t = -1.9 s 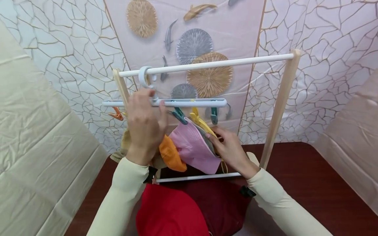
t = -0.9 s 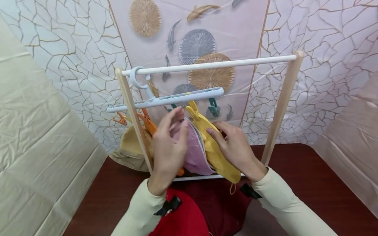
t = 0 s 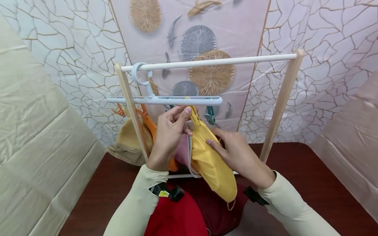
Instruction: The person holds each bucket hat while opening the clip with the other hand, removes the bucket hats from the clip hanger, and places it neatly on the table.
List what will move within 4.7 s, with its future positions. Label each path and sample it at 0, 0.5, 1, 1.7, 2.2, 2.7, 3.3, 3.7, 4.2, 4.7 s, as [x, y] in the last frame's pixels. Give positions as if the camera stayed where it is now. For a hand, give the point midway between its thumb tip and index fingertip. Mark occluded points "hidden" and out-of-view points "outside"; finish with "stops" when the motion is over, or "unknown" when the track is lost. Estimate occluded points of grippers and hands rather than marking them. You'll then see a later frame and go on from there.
yellow bucket hat: [211, 161] [228, 165] [244, 180] [237, 194] [244, 195] stops
left hand: [196, 107] [203, 126] [221, 184] [217, 195] [222, 195] [216, 193] [219, 206] [218, 204] [218, 205] [220, 202]
right hand: [210, 140] [240, 141] [272, 150] [267, 177] [273, 182] [268, 186] [250, 201] [251, 196] [227, 115] [201, 101]

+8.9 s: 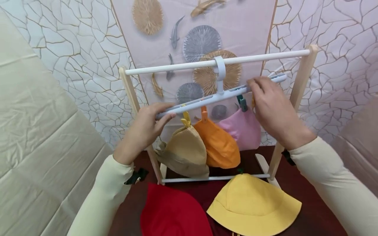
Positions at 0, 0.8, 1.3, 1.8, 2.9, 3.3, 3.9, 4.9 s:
light blue clip hanger: [220, 96] [242, 97] stops
khaki and tan bucket hat: [185, 153] [213, 164] [211, 164] [212, 165] [216, 169] [213, 170] [213, 168] [193, 181]
pink bucket hat: [243, 128] [257, 124] [263, 133] stops
left hand: [180, 110] [202, 123] [200, 120] [192, 127] [214, 114] [215, 132] [193, 159] [183, 162]
right hand: [254, 88] [262, 93] [227, 134] [226, 135] [222, 140] [230, 146] [250, 152] [225, 192]

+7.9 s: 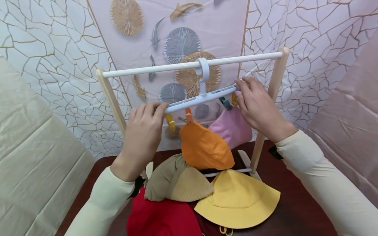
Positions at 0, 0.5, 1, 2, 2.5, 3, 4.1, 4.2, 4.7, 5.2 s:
light blue clip hanger: [203, 98] [193, 97] [180, 98] [160, 101] stops
pink bucket hat: [231, 128] [223, 135] [208, 142] [187, 140] [187, 140] [186, 141] [185, 142] [185, 143] [201, 150] [223, 157]
left hand: [170, 110] [159, 101] [177, 96] [161, 106] [182, 109] [180, 111] [181, 110] [181, 110] [182, 112] [195, 148]
right hand: [239, 86] [241, 93] [227, 103] [216, 106] [216, 106] [207, 149] [196, 139] [197, 141] [217, 139] [248, 138]

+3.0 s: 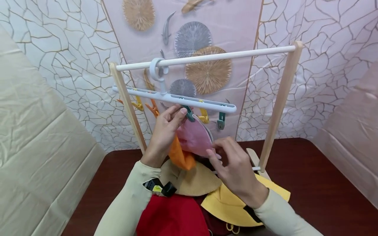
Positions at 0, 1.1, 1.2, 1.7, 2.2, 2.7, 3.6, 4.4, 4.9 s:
pink bucket hat: [195, 138] [193, 139] [193, 140] [209, 147] [231, 154] [242, 158] [236, 172] [227, 165] [228, 174]
left hand: [189, 107] [191, 106] [191, 107] [191, 109] [204, 145] [218, 182] [215, 180] [214, 172] [213, 177]
right hand: [216, 146] [205, 136] [206, 138] [227, 136] [259, 136] [273, 131] [264, 130] [246, 133] [249, 141]

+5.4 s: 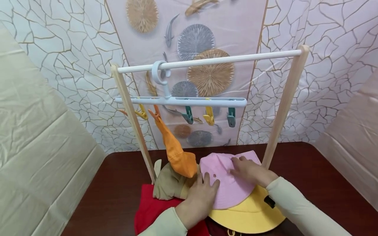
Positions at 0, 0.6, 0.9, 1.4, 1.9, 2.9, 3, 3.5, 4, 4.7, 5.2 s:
light blue clip hanger: [176, 101] [176, 101] [176, 101] [177, 101] [178, 100] [189, 98] [194, 97] [206, 95] [222, 96] [231, 93] [246, 90]
left hand: [217, 188] [225, 192] [202, 148] [167, 99] [168, 101] [161, 95] [160, 98] [171, 103] [188, 110] [188, 107] [204, 108]
right hand: [233, 165] [230, 172] [230, 172] [234, 169] [247, 122] [240, 95] [244, 95] [250, 90] [232, 94] [238, 93] [222, 103]

